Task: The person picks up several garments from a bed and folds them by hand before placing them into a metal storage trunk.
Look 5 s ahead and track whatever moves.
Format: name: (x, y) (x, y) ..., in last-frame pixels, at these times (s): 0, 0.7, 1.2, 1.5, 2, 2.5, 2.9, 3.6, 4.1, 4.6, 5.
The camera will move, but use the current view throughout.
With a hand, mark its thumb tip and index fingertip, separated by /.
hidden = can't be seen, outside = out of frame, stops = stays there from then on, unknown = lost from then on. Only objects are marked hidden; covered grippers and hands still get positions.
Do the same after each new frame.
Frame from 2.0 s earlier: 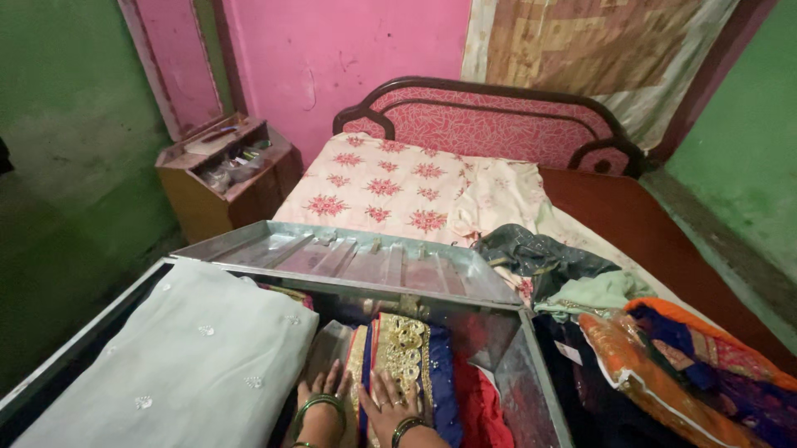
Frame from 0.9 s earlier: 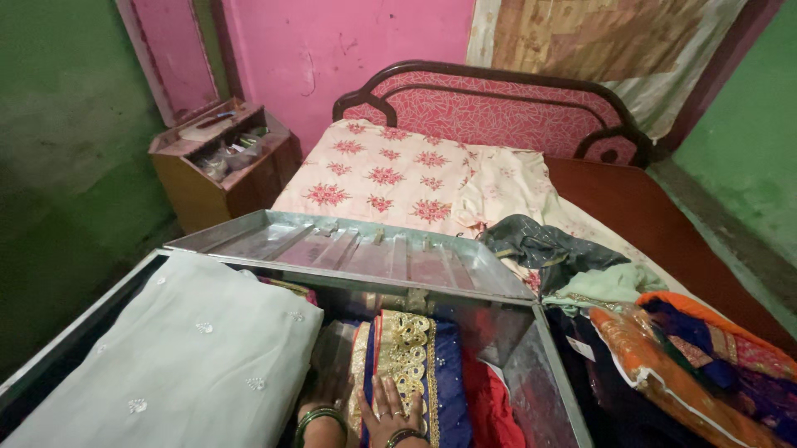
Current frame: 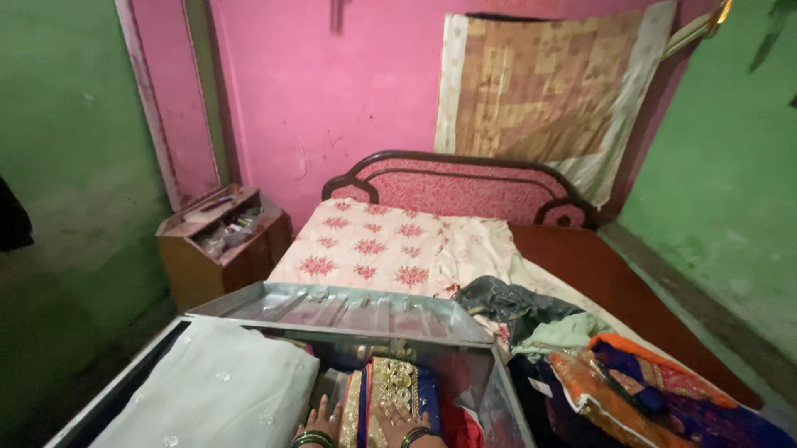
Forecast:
left hand: (344, 425)/(344, 397) (350, 394)/(353, 358) (382, 395)/(382, 355) (399, 389)/(400, 348) (438, 358)/(449, 331) (523, 395)/(537, 348) (572, 389)/(582, 343) (570, 374)/(578, 336) (612, 373)/(612, 330) (653, 369)/(643, 331) (664, 376)/(649, 344)
right hand: outside/(373, 404) (412, 433)/(396, 365) (435, 428)/(423, 361) (453, 415)/(443, 347) (503, 390)/(481, 336) (590, 411)/(566, 345) (620, 393)/(596, 342) (635, 363)/(634, 327) (715, 365)/(707, 332) (757, 355)/(746, 327) (755, 360)/(739, 337)

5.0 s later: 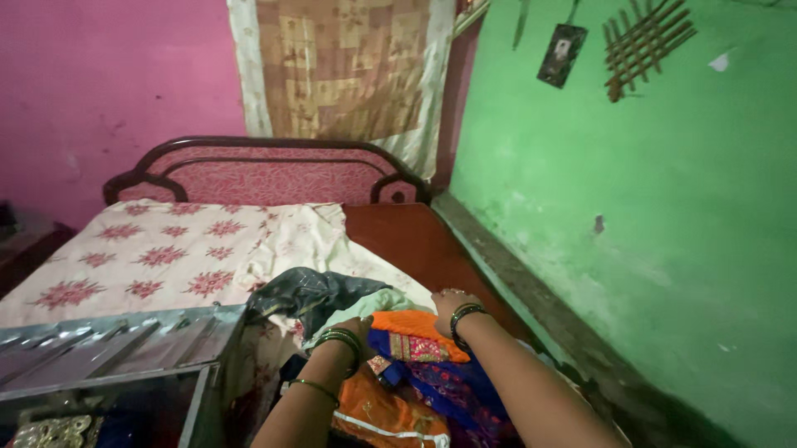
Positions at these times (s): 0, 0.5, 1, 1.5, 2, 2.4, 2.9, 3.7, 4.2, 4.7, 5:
orange and blue saree with pink-gold border: (416, 345) (420, 344) (422, 341) (418, 338) (411, 345) (412, 341) (417, 336) (422, 337) (435, 313) (410, 301) (393, 295)
left hand: (373, 354)/(370, 322) (389, 358)/(394, 330) (402, 339)/(408, 320) (409, 330)/(411, 318) (400, 338)/(399, 333) (401, 339)/(399, 339) (415, 348)/(410, 336) (423, 331)/(414, 328) (411, 277)/(414, 277) (385, 253)/(390, 242) (351, 242)/(356, 225)
right hand: (441, 320)/(437, 300) (449, 335)/(444, 313) (445, 328)/(447, 308) (442, 341)/(432, 312) (426, 364)/(421, 332) (419, 349)/(418, 340) (431, 343)/(428, 341) (436, 330)/(434, 326) (472, 306)/(467, 274) (466, 294)/(463, 293) (439, 278)/(444, 279)

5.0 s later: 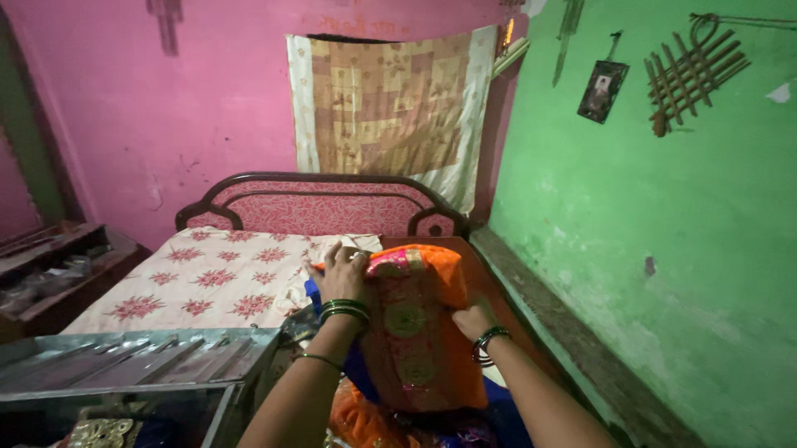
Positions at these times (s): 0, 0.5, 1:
orange and blue saree with pink-gold border: (408, 329) (377, 330) (326, 329)
left hand: (361, 274)/(367, 258) (300, 282)/(293, 262) (265, 308)/(193, 299)
right hand: (457, 314)/(463, 316) (416, 293)/(408, 283) (352, 270)/(338, 258)

